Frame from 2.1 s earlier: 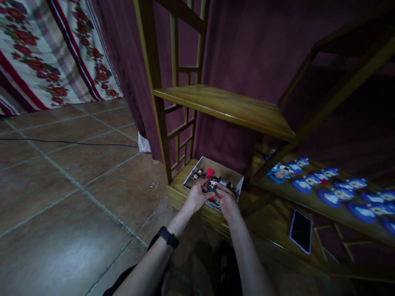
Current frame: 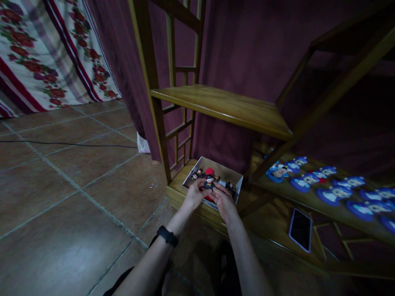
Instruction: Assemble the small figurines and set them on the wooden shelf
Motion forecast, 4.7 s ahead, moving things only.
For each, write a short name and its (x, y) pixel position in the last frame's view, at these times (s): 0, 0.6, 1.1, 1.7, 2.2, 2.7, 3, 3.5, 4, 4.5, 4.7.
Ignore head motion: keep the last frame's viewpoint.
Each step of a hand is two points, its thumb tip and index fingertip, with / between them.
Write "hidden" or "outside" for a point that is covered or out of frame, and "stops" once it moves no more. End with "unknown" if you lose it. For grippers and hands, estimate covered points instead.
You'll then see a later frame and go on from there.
small black-haired figurine with dark base: (209, 183) (208, 182) (208, 182) (209, 183) (208, 182) (209, 183) (208, 183) (209, 184) (209, 183) (204, 193) (207, 205)
left hand: (213, 191)/(210, 182) (213, 189)/(208, 184) (213, 189)/(209, 184) (212, 192)/(209, 181) (213, 190)/(211, 185) (213, 191)/(212, 185) (214, 191)/(211, 184) (212, 192)/(208, 183) (211, 192)/(212, 185) (209, 201)/(207, 193) (214, 216)/(210, 206)
right hand: (214, 189)/(214, 183) (215, 188)/(214, 184) (215, 188)/(214, 184) (213, 190)/(213, 183) (214, 189)/(214, 184) (214, 189)/(214, 184) (214, 189)/(214, 183) (213, 190)/(213, 184) (212, 190)/(213, 184) (209, 198)/(210, 193) (216, 212)/(214, 204)

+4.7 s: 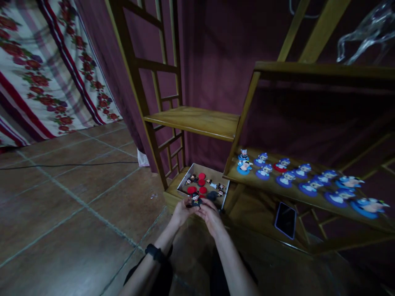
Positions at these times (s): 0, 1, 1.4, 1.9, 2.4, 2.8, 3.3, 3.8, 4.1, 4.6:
small black-haired figurine with dark base: (194, 201) (194, 229) (197, 226) (201, 219) (206, 216) (208, 220) (208, 221) (200, 219) (197, 218) (197, 220)
left hand: (200, 209)/(198, 203) (199, 241)/(199, 227) (198, 237)/(198, 224) (197, 234)/(197, 222) (200, 229)/(201, 217) (199, 231)/(202, 218) (201, 233)/(203, 217) (201, 230)/(202, 221) stops
right hand: (202, 205)/(201, 200) (201, 233)/(202, 227) (202, 230)/(203, 224) (201, 225)/(203, 220) (207, 223)/(210, 218) (208, 224)/(209, 218) (208, 224)/(208, 217) (206, 221)/(206, 216) (205, 223)/(204, 216) (203, 226)/(202, 219)

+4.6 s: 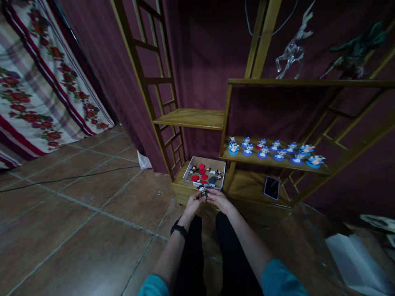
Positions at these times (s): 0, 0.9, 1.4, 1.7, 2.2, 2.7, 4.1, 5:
left hand: (208, 197)/(208, 194) (205, 198)/(199, 193) (206, 197)/(204, 193) (205, 196)/(205, 196) (207, 199)/(203, 194) (207, 200)/(203, 193) (205, 199)/(201, 192) (206, 197)/(205, 193)

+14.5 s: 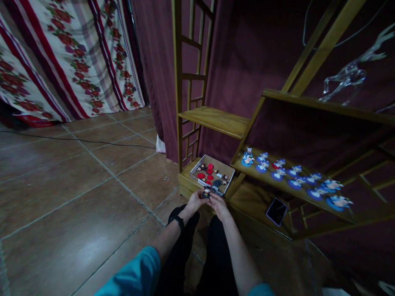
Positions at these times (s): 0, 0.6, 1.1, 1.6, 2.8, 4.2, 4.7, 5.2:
small black-haired figurine with dark base: (206, 194) (203, 193) (203, 193) (203, 193) (203, 193) (203, 191) (205, 154) (236, 113)
left hand: (209, 201)/(207, 193) (208, 201)/(203, 193) (207, 202)/(206, 194) (207, 200)/(206, 193) (206, 201)/(206, 193) (207, 199)/(206, 193) (210, 162)/(209, 156) (240, 123)/(238, 118)

